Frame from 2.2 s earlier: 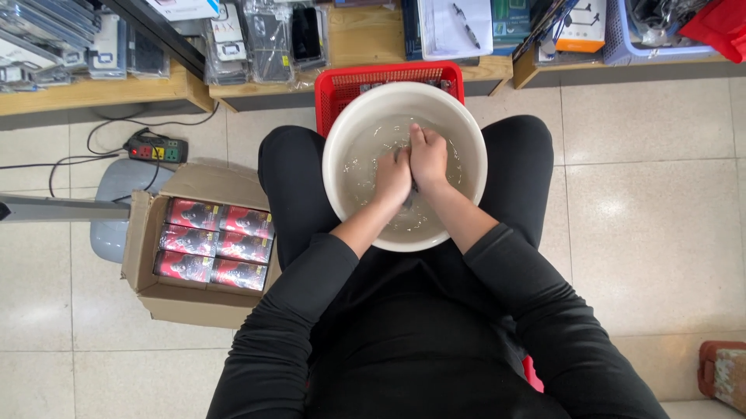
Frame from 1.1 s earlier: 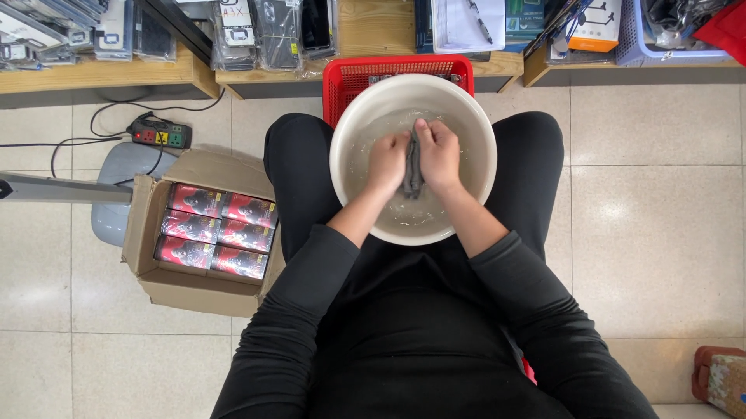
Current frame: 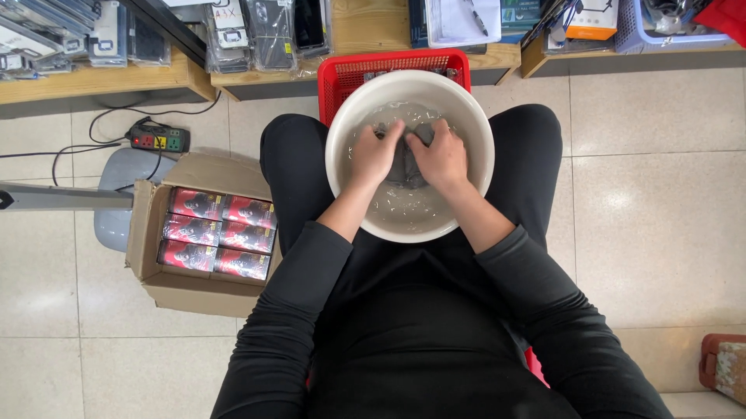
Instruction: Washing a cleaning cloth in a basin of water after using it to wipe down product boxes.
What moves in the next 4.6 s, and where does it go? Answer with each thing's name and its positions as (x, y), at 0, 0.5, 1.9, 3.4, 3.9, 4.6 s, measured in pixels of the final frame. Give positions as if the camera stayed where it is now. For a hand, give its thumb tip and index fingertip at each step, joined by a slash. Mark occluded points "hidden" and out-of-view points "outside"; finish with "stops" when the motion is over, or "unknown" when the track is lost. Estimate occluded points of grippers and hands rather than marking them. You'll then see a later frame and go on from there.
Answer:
left hand: (403, 120)/(378, 130) (405, 143)/(402, 150) (402, 129)/(401, 142) (380, 129)/(389, 142) (394, 151)/(385, 156) (399, 129)/(407, 139)
right hand: (414, 137)/(430, 135) (422, 122)/(423, 138) (421, 133)/(427, 143) (401, 123)/(412, 120) (429, 148)/(446, 145) (404, 132)/(404, 148)

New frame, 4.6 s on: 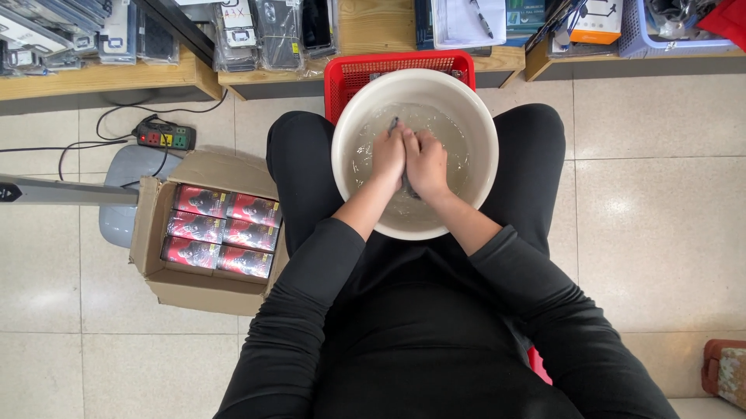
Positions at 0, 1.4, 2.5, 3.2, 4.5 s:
gray cleaning cloth: (404, 163) (415, 154) (419, 157) (411, 149) (408, 151)
left hand: (404, 125)/(411, 135) (417, 136)/(411, 139) (423, 124)/(428, 141) (392, 142)/(388, 140) (400, 123)/(403, 129)
right hand: (408, 129)/(408, 144) (435, 120)/(429, 129) (426, 116)/(419, 131) (429, 132)/(441, 133) (416, 133)/(418, 144)

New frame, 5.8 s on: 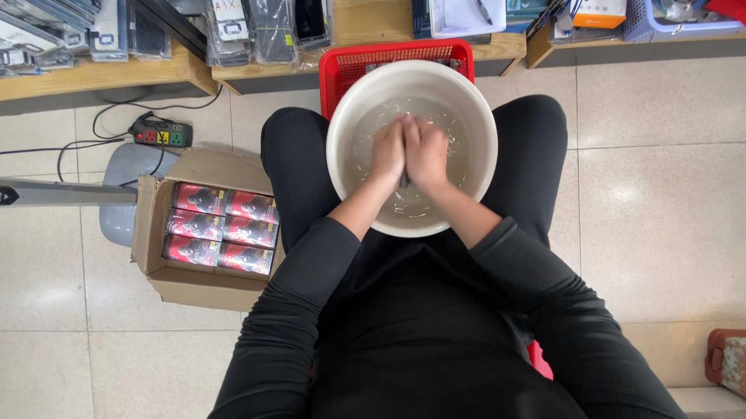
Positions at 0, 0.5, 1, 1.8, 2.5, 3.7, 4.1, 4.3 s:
gray cleaning cloth: (404, 163) (403, 147) (407, 145) (408, 135) (421, 138) (407, 149) (415, 149) (412, 159)
left hand: (403, 118)/(416, 133) (399, 118)/(413, 133) (400, 109)/(378, 109) (401, 116)/(411, 122) (419, 126)/(421, 136) (405, 113)/(408, 120) (413, 129)/(387, 125) (399, 147)/(383, 145)
right hand: (408, 126)/(402, 144) (404, 128)/(401, 146) (414, 128)/(431, 134) (407, 125)/(405, 140) (434, 99)/(436, 117) (414, 116)/(409, 135) (434, 113)/(438, 121) (431, 137)/(443, 134)

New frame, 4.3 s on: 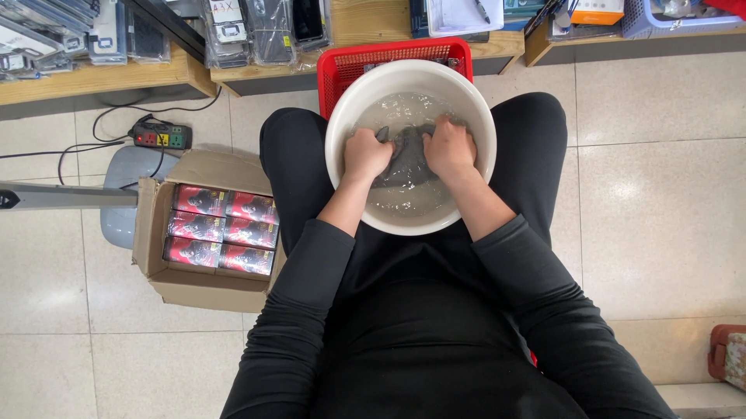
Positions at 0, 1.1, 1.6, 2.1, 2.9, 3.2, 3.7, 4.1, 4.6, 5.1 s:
left hand: (395, 144)/(380, 142) (405, 122)/(416, 130) (396, 117)/(402, 125) (388, 148)/(381, 140) (400, 117)/(414, 133) (392, 110)/(402, 124) (388, 137)/(385, 127) (392, 163)/(387, 150) (385, 138)/(384, 131) (364, 110)/(383, 109)
right hand: (427, 133)/(439, 130) (414, 108)/(407, 124) (405, 122)/(399, 134) (425, 137)/(433, 128) (412, 110)/(407, 125) (408, 111)/(400, 128) (413, 146)/(417, 135) (418, 152)/(424, 142) (420, 122)/(419, 118) (407, 106)/(407, 110)

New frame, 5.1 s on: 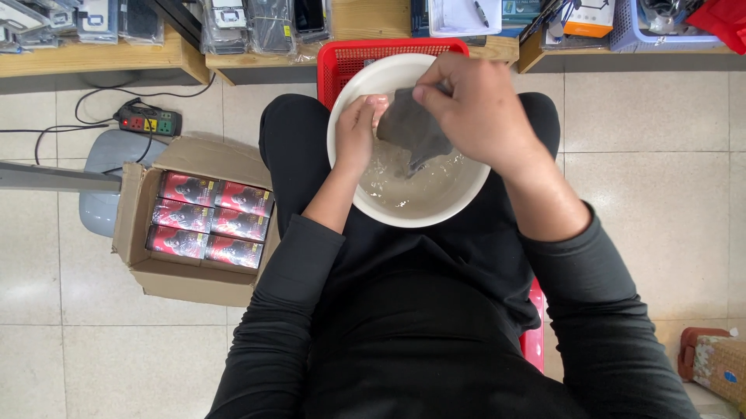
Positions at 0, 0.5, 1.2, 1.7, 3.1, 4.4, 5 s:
gray cleaning cloth: (413, 128) (404, 163) (410, 143) (431, 96) (420, 137) (399, 144) (427, 148)
left hand: (370, 98)/(388, 99) (394, 131)/(397, 125) (401, 120)/(410, 100) (415, 117)/(410, 110) (403, 137)/(430, 98) (401, 161)/(400, 162) (408, 137)/(428, 114)
right hand: (420, 91)/(419, 96) (411, 146)/(413, 141) (421, 109)/(427, 114) (466, 76)/(473, 84) (409, 143)/(408, 140) (411, 139)/(415, 134) (409, 156)/(415, 150)

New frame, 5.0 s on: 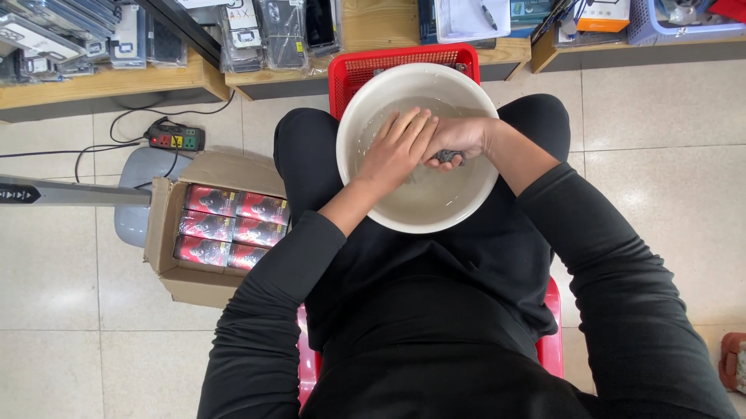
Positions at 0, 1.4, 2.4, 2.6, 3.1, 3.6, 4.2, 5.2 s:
gray cleaning cloth: (434, 154) (411, 147) hidden hidden (406, 141) (409, 147) hidden (406, 138)
left hand: (415, 143)/(433, 120) (426, 162)/(415, 161) (406, 148)/(405, 152) (404, 147)/(402, 147) (417, 157)/(406, 154) (422, 158)/(419, 151) (415, 147)/(416, 147) (415, 112)/(406, 143)
right hand: (416, 162)/(422, 155) (420, 131)/(425, 133) (418, 167)/(429, 168) (421, 143)/(430, 148) (421, 115)/(425, 127) (423, 138)/(423, 136) (415, 182)/(438, 168) (402, 97)/(421, 115)

